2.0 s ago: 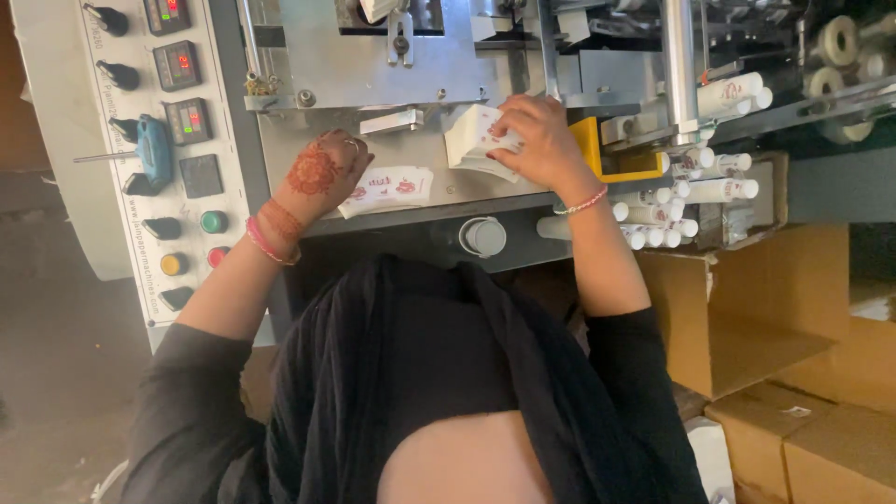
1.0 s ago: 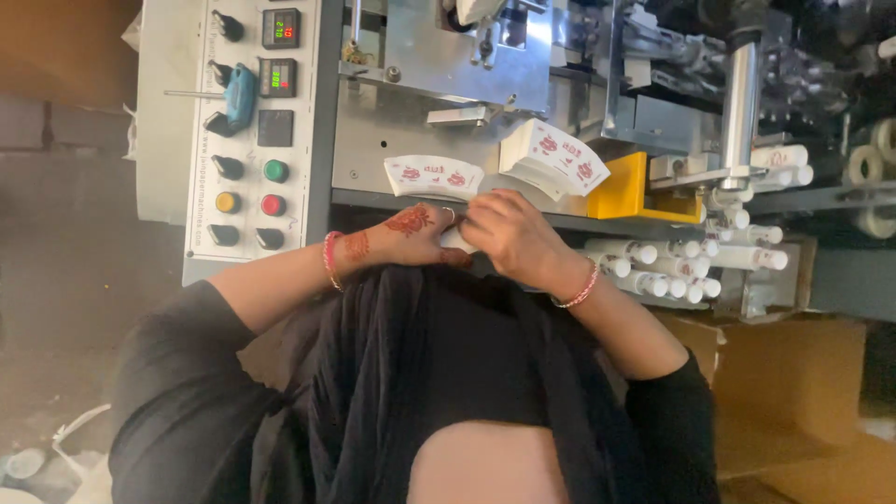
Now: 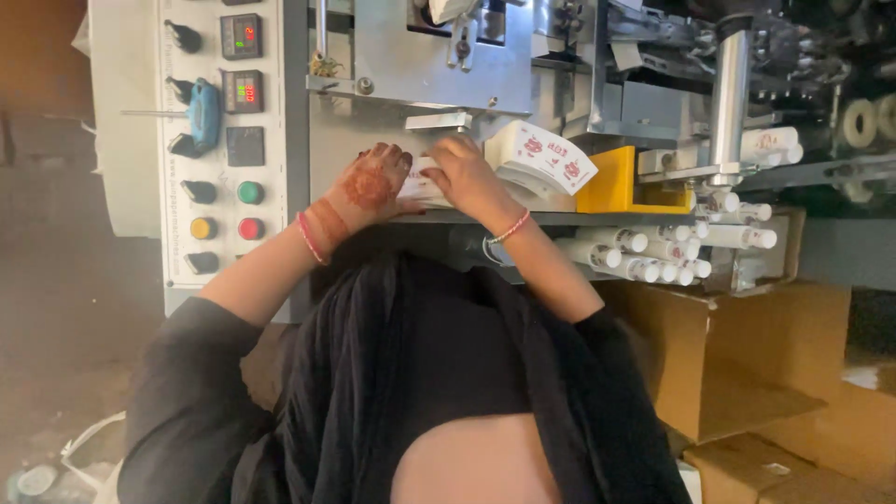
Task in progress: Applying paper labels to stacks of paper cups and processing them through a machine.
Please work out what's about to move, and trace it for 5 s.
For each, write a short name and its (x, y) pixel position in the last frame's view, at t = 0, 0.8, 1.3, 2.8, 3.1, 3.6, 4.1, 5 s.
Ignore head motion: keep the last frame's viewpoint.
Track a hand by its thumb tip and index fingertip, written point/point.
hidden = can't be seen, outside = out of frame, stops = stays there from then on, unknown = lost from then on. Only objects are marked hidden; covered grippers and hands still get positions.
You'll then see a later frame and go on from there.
bunch of printed paper cup blanks: hidden (517, 196) (459, 269) (429, 170) stops
bunch of printed paper cup blanks: hidden hidden hidden hidden (534, 150) (547, 152) (481, 238) (433, 250)
left hand: (424, 206)/(405, 164) (478, 228)/(470, 226) (450, 286)/(432, 262) (423, 197)/(408, 158) (424, 180)/(411, 153) (462, 217)/(450, 217) (461, 253)/(457, 253) (435, 267)/(427, 244)
right hand: (430, 180)/(428, 159) (520, 215)/(529, 196) (474, 263)/(466, 252) (498, 160)/(507, 152) (534, 175)/(543, 152) (543, 175)/(560, 153) (487, 260)/(495, 242) (429, 235)/(456, 236)

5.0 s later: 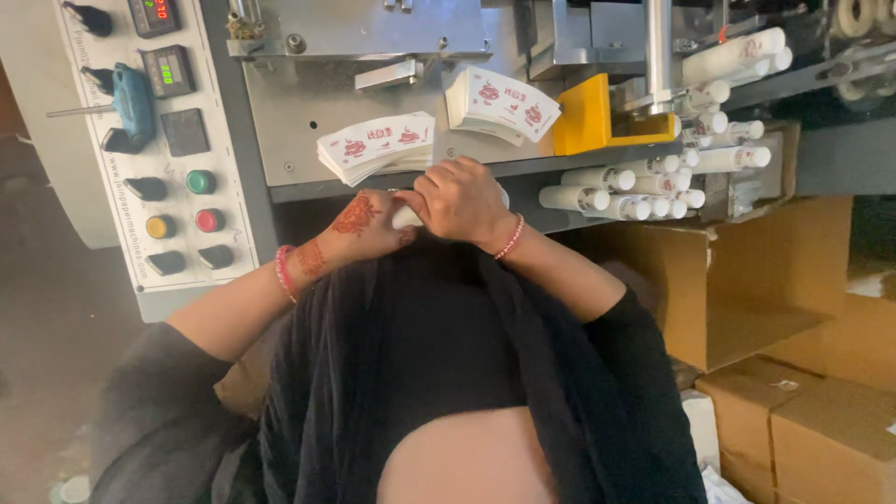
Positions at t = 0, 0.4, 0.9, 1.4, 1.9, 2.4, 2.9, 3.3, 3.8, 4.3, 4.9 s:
bunch of printed paper cup blanks: (409, 217) (391, 136) (385, 118) (378, 107) (378, 107) (378, 107) (378, 107) hidden hidden hidden hidden
bunch of printed paper cup blanks: hidden hidden (476, 87) (536, 68) (444, 204) (418, 226) (386, 155) (375, 100) stops
bunch of printed paper cup blanks: hidden hidden hidden hidden hidden hidden hidden hidden (504, 89) (459, 181) (417, 216)
left hand: (415, 235)/(404, 212) (392, 160)/(376, 152) (367, 160)/(382, 131) (390, 143)/(390, 133) (416, 222)/(412, 218) (422, 245)/(411, 220) (393, 179)/(381, 164) (392, 146)/(361, 96) (380, 122)/(375, 98) (440, 199)/(437, 199) (431, 250)/(421, 219)
right hand: (400, 201)/(430, 198) (405, 145)/(393, 111) (478, 117)/(490, 107) (523, 118)/(545, 94) (449, 217)/(452, 190) (440, 232)/(425, 210) (432, 169)/(412, 135) (427, 114)/(430, 92) (504, 121)/(512, 93) (472, 194)/(472, 156) (437, 228)/(429, 212)

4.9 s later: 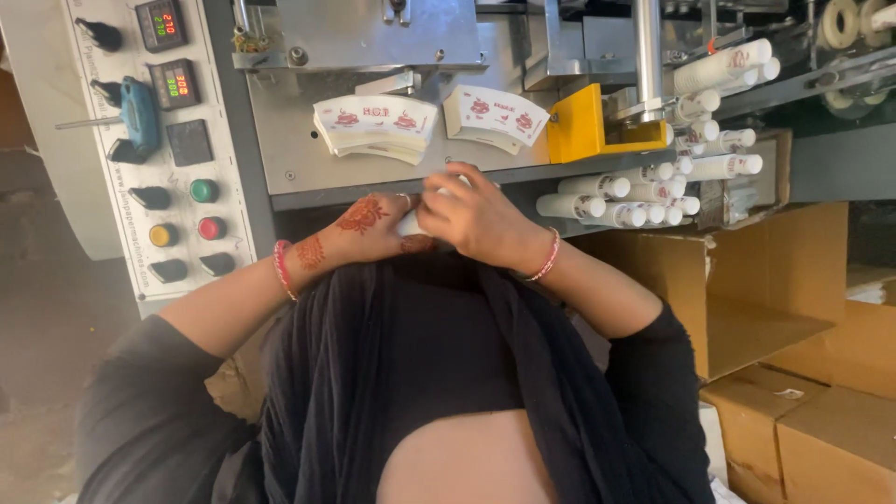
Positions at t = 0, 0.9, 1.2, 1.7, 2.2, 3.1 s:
stack of printed paper cup blanks: (375, 127) (375, 127) (386, 156) (368, 137) (384, 128) (365, 158)
bunch of printed paper cup blanks: (416, 221) (390, 93) (395, 148) hidden hidden hidden
left hand: (430, 255)/(419, 224) (398, 121)/(375, 104) (397, 180)/(367, 131) (363, 179)/(357, 114) (380, 168)/(368, 106) (351, 170)/(356, 131)
right hand: (435, 231)/(427, 216) (413, 112)/(408, 83) (405, 177)/(405, 120) (384, 173)/(378, 111) (414, 163)/(413, 77) (395, 194)/(392, 116)

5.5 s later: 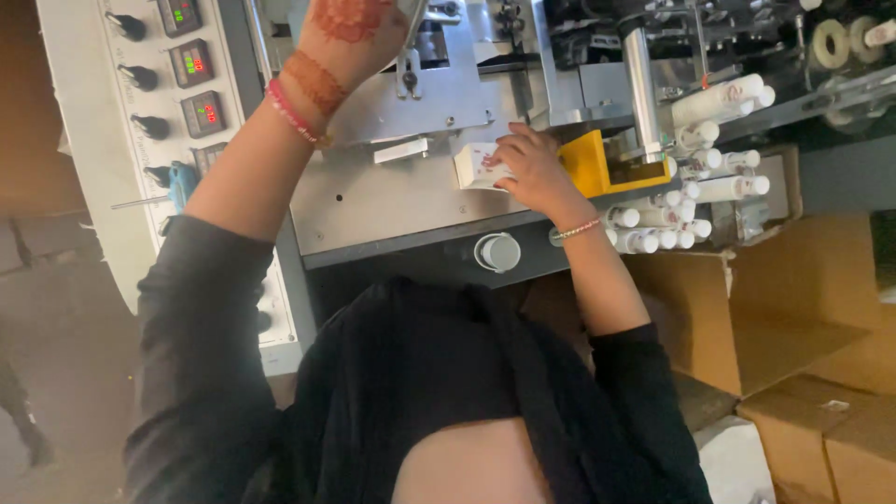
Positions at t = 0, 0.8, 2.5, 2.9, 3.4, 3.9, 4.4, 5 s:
bunch of printed paper cup blanks: (490, 162) (443, 259) (384, 230) stops
single printed paper cup blank: hidden hidden hidden outside (461, 193) (484, 176) hidden hidden
bunch of printed paper cup blanks: hidden hidden hidden hidden hidden hidden (490, 166) (457, 258)
left hand: (402, 11)/(393, 11) (432, 270)/(428, 258) (362, 203)/(353, 195) (367, 200)/(374, 203) (426, 193)/(430, 189) (416, 209)/(419, 218) (409, 212)/(413, 215) (433, 268)/(428, 264)
right hand: (500, 189)/(496, 165) (456, 267)/(446, 246) outside (588, 35)/(588, 27) (529, 197)/(525, 191) (489, 213)/(486, 191) (504, 186)/(507, 166) (463, 265)/(459, 239)

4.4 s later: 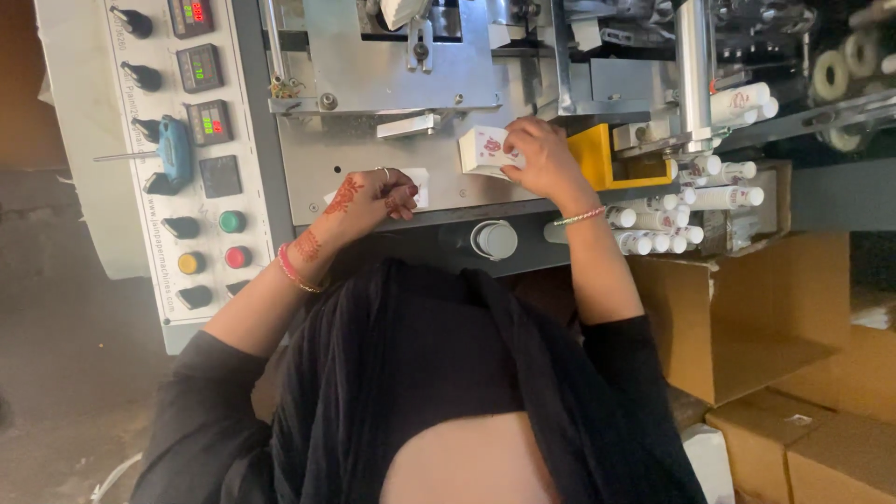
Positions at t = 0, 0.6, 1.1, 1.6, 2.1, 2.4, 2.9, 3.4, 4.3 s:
bunch of printed paper cup blanks: (497, 147) (458, 235) (436, 243) (404, 228) (386, 204) (394, 184) stops
bunch of printed paper cup blanks: hidden hidden hidden hidden hidden (490, 145) (500, 170) (438, 253) (411, 234)
left hand: (409, 187)/(413, 192) (430, 247)/(425, 242) (429, 271)/(424, 239) (400, 241)/(398, 219) (383, 229)/(363, 190) (383, 214)/(368, 175) (428, 216)/(414, 210) (416, 275)/(420, 252) (404, 249)/(399, 229)
right hand: (508, 170)/(512, 150) (461, 245)/(460, 218) (439, 261)/(428, 246) (428, 230)/(408, 211) (402, 201)/(399, 180) (493, 169)/(495, 153) (494, 204)/(504, 175) (438, 255)/(439, 242) (398, 221)/(422, 221)

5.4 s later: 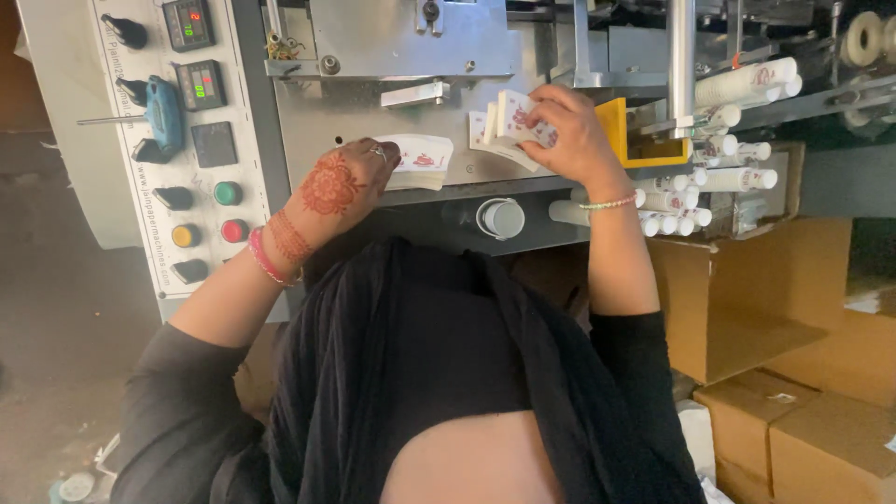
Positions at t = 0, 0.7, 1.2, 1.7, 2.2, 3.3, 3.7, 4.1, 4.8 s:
bunch of printed paper cup blanks: (525, 119) (435, 243) (424, 225) (408, 150) (402, 147) (391, 140) stops
bunch of printed paper cup blanks: hidden hidden hidden hidden (475, 133) (520, 111) (517, 111) (464, 198) (441, 220)
left hand: (394, 169)/(391, 159) (436, 263)/(422, 247) (428, 245)/(418, 219) (408, 176)/(400, 160) (395, 174)/(371, 132) (438, 184)/(432, 192) (449, 181)/(438, 187) (432, 220)/(424, 213) (419, 235)/(418, 212)
right hand: (522, 149)/(532, 129) (456, 238)/(454, 233) (419, 214)/(446, 206) (420, 169)/(424, 131) (474, 151)/(483, 136) (515, 141)/(539, 140) (512, 150)/(536, 143) (466, 216)/(471, 190) (454, 236)/(441, 211)

